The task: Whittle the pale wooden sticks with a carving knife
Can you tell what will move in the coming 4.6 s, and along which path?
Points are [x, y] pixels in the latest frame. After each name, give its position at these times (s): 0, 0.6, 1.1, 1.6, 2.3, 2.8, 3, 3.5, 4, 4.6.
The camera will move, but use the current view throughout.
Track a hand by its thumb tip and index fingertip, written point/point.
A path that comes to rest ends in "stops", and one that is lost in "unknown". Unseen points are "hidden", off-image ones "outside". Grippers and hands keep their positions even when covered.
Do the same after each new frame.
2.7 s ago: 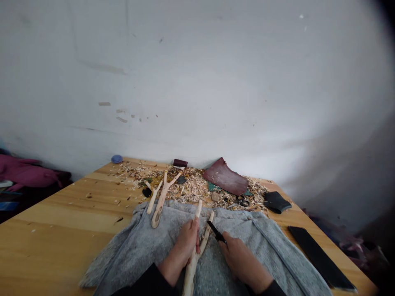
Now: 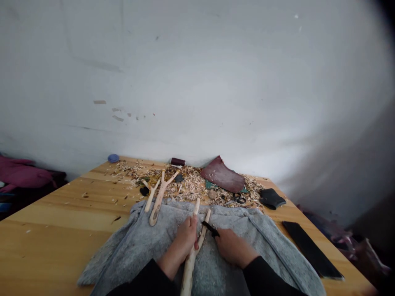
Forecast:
long pale Y-shaped wooden stick: [193, 253] [193, 253] [191, 251] [183, 237] [177, 233] [178, 237] stops
black utility knife: [217, 234] [213, 237] [220, 234] [222, 231] [218, 232] [216, 240] [217, 239] [216, 241] [214, 242] [210, 239]
left hand: [196, 215]/[198, 228] [196, 215]/[198, 228] [194, 213]/[195, 227] [198, 206]/[198, 219] [169, 237]/[174, 234] [181, 237]/[177, 238] [181, 238]/[180, 238] [183, 230]/[183, 232] [188, 240]/[183, 233] [188, 241]/[184, 232]
right hand: [218, 238]/[214, 241] [219, 242]/[211, 245] [220, 237]/[217, 241] [223, 235]/[218, 239] [220, 236]/[217, 236] [218, 243]/[214, 240] [218, 243]/[214, 240] [219, 245]/[214, 243] [219, 246]/[213, 243] [217, 242]/[212, 244]

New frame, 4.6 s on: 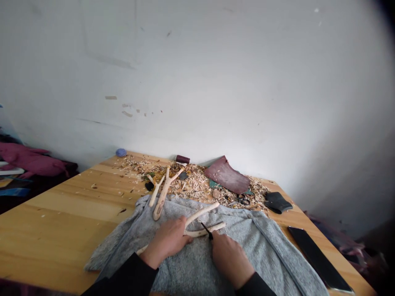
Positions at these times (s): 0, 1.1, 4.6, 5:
long pale Y-shaped wooden stick: [181, 233] hidden [184, 227] [184, 220]
black utility knife: [211, 237] [221, 234] stops
right hand: [219, 240]/[213, 242] [223, 238]/[220, 241] stops

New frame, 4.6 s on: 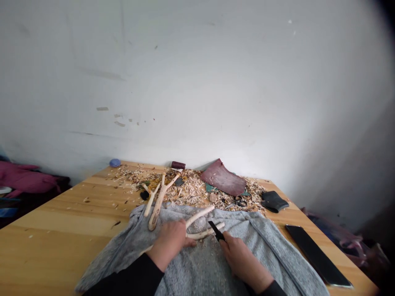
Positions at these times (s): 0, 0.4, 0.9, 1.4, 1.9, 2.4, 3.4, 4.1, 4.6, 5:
black utility knife: [221, 238] [219, 240] [219, 243] [217, 245] [213, 243] [213, 240] [218, 241] [216, 242] [214, 249] [218, 241]
left hand: [193, 245]/[183, 229] [190, 231]/[181, 225] [187, 224]/[183, 225] stops
right hand: [224, 241]/[220, 247] [223, 243]/[218, 246] [221, 247]/[216, 250] [220, 249]/[216, 249] [223, 249]/[215, 248] [215, 242]/[211, 249] [221, 244]/[219, 248] [216, 240]/[212, 251] [217, 253]/[215, 256] [222, 244]/[220, 249]

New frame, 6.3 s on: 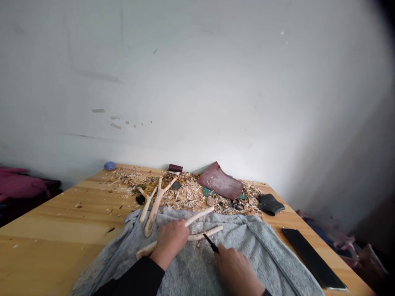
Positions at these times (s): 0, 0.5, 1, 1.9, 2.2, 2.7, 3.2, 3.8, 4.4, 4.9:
black utility knife: [216, 249] [214, 244] [206, 252] [209, 243] [206, 239] [217, 241] [214, 245] [213, 244] [212, 243] [208, 248]
right hand: [220, 256]/[217, 258] [217, 247]/[214, 253] [211, 254]/[209, 258] [223, 248]/[219, 249] [219, 243]/[214, 244] [221, 251]/[215, 250] [214, 257]/[211, 257] [214, 253]/[211, 256] [215, 247]/[210, 250] unknown

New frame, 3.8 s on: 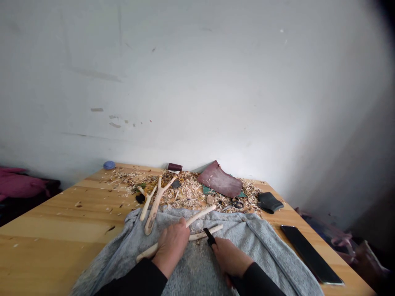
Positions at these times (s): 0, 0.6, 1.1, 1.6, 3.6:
black utility knife: [212, 242] [211, 240] [208, 246] [204, 251] [215, 239]

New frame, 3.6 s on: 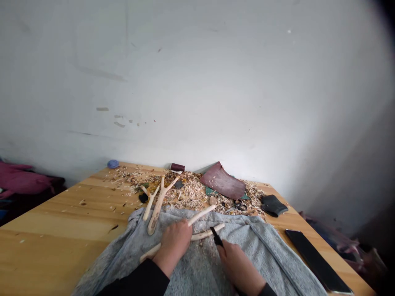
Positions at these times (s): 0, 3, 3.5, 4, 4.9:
black utility knife: [218, 242] [215, 243] [214, 242] [216, 248] [231, 251]
right hand: [220, 247]/[218, 255] [219, 248]/[213, 254] [215, 245]/[211, 251] [212, 244]/[210, 251] [230, 227]/[220, 233]

